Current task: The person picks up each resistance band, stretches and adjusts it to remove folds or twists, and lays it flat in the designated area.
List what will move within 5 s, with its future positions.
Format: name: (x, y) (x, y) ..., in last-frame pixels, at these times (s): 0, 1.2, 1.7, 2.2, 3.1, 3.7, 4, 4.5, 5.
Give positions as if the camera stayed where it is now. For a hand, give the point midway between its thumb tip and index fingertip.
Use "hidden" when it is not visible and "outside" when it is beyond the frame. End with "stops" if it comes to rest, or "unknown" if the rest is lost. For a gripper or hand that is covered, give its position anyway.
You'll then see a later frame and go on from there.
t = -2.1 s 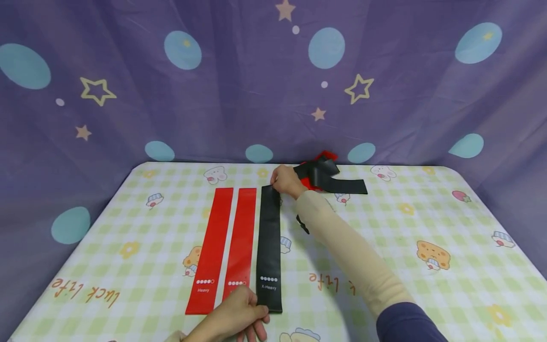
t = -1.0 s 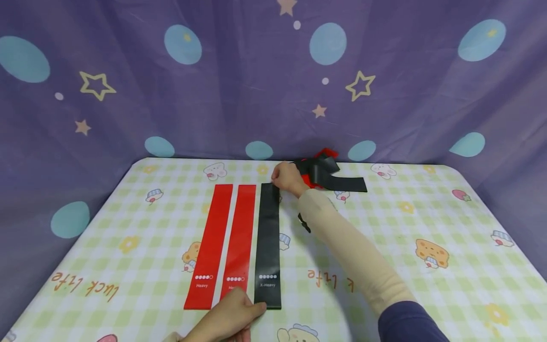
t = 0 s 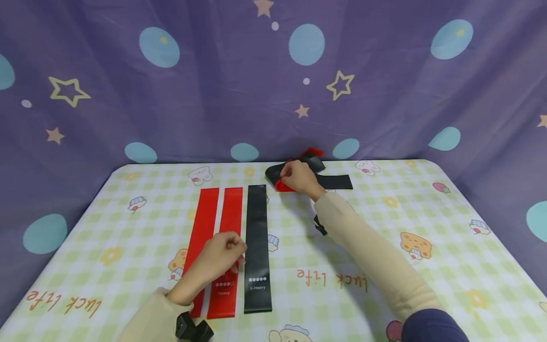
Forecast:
red resistance band: (283, 186) (283, 186) (289, 181) (290, 179) (297, 175) (295, 176) (292, 169) (292, 167) (285, 165)
left hand: (240, 249) (261, 205) (271, 194) (275, 193) (285, 188) (282, 177) (287, 174) (287, 167) (286, 171)
right hand: (277, 179) (298, 183) (299, 184) (302, 182) (300, 181) (300, 169) (296, 165) (293, 150) (295, 131)

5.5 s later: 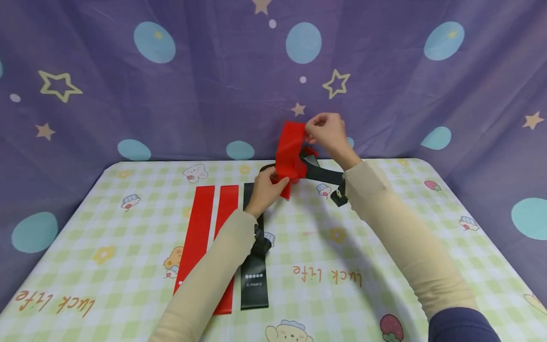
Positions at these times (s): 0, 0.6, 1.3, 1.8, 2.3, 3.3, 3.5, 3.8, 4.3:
red resistance band: (290, 161) (287, 170) (287, 172) (283, 185) (283, 194) (279, 172) (280, 173) (277, 171) (268, 166)
left hand: (281, 177) (255, 161) (261, 167) (264, 166) (267, 161) (258, 132) (258, 131) (252, 125) (229, 114)
right hand: (301, 128) (307, 150) (302, 147) (300, 158) (292, 165) (267, 172) (269, 172) (267, 176) (274, 192)

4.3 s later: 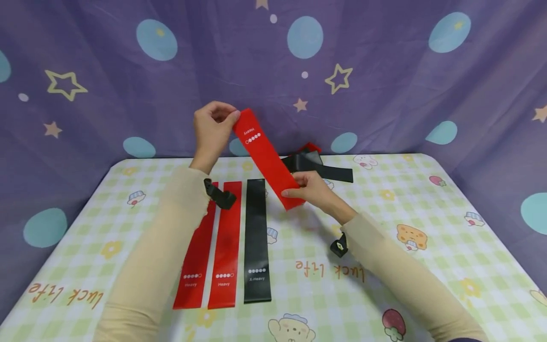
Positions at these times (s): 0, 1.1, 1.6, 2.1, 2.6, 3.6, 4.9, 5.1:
red resistance band: (270, 162) (264, 182) (270, 186) (266, 197) (252, 214) (253, 215) (283, 233) (283, 234)
left hand: (230, 110) (198, 142) (202, 170) (203, 197) (188, 210) (218, 253) (284, 290) (285, 289)
right hand: (277, 189) (307, 205) (319, 186) (312, 177) (297, 191) (277, 174) (272, 178) (270, 178)

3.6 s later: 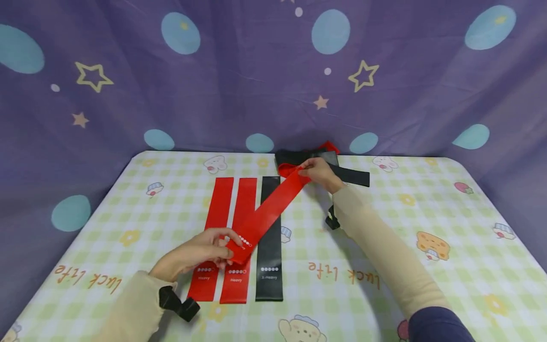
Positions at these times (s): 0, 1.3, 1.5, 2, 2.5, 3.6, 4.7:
red resistance band: (268, 213) (299, 233) stops
red resistance band: (286, 169) (286, 169) (286, 169) (286, 169) (286, 169) (284, 166) (284, 150)
left hand: (233, 249) (298, 291) (299, 290) (300, 296) (297, 297) (284, 201) (286, 160)
right hand: (294, 172) (288, 176) (286, 176) (288, 177) (287, 174) (288, 164) (285, 149)

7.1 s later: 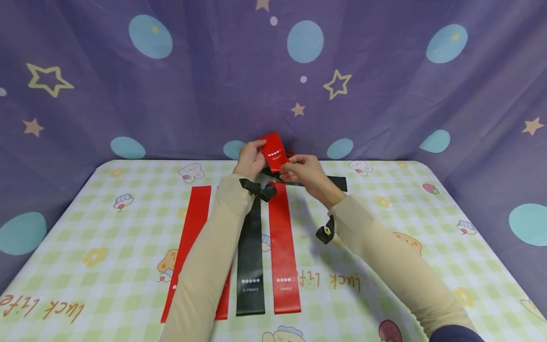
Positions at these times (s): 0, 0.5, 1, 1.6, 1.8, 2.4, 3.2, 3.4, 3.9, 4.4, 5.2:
red resistance band: (273, 150) (274, 153) (269, 156) (273, 162) (275, 165) (278, 175) (294, 197) (300, 203) (311, 223) (311, 234) (312, 239)
left hand: (259, 137) (258, 138) (244, 142) (239, 140) (241, 141) (244, 139) (262, 148) (271, 154) (289, 168) (292, 178) (294, 183)
right hand: (278, 166) (281, 174) (287, 177) (298, 188) (301, 193) (309, 207) (316, 246) (319, 257) (322, 285) (323, 295) (321, 306)

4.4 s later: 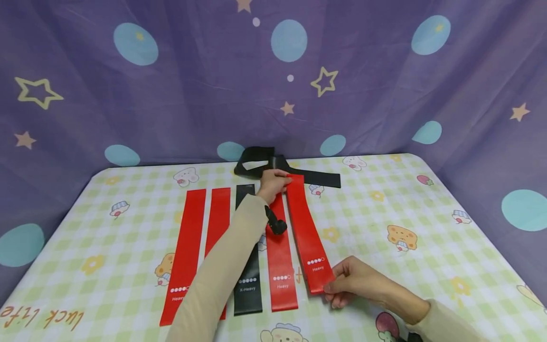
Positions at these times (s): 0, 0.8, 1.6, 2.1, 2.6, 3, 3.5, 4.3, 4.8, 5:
black resistance band: (308, 177) (308, 177) (308, 177) (308, 177) (308, 177) (308, 177) (298, 173) (292, 172) stops
left hand: (285, 177) (287, 182) (284, 179) (278, 177) (281, 179) (286, 182) (296, 185) (307, 183) (298, 180) (296, 181)
right hand: (316, 291) (316, 303) (326, 301) (326, 270) (330, 225) (332, 192) (328, 179) (308, 171) (303, 180) (304, 180)

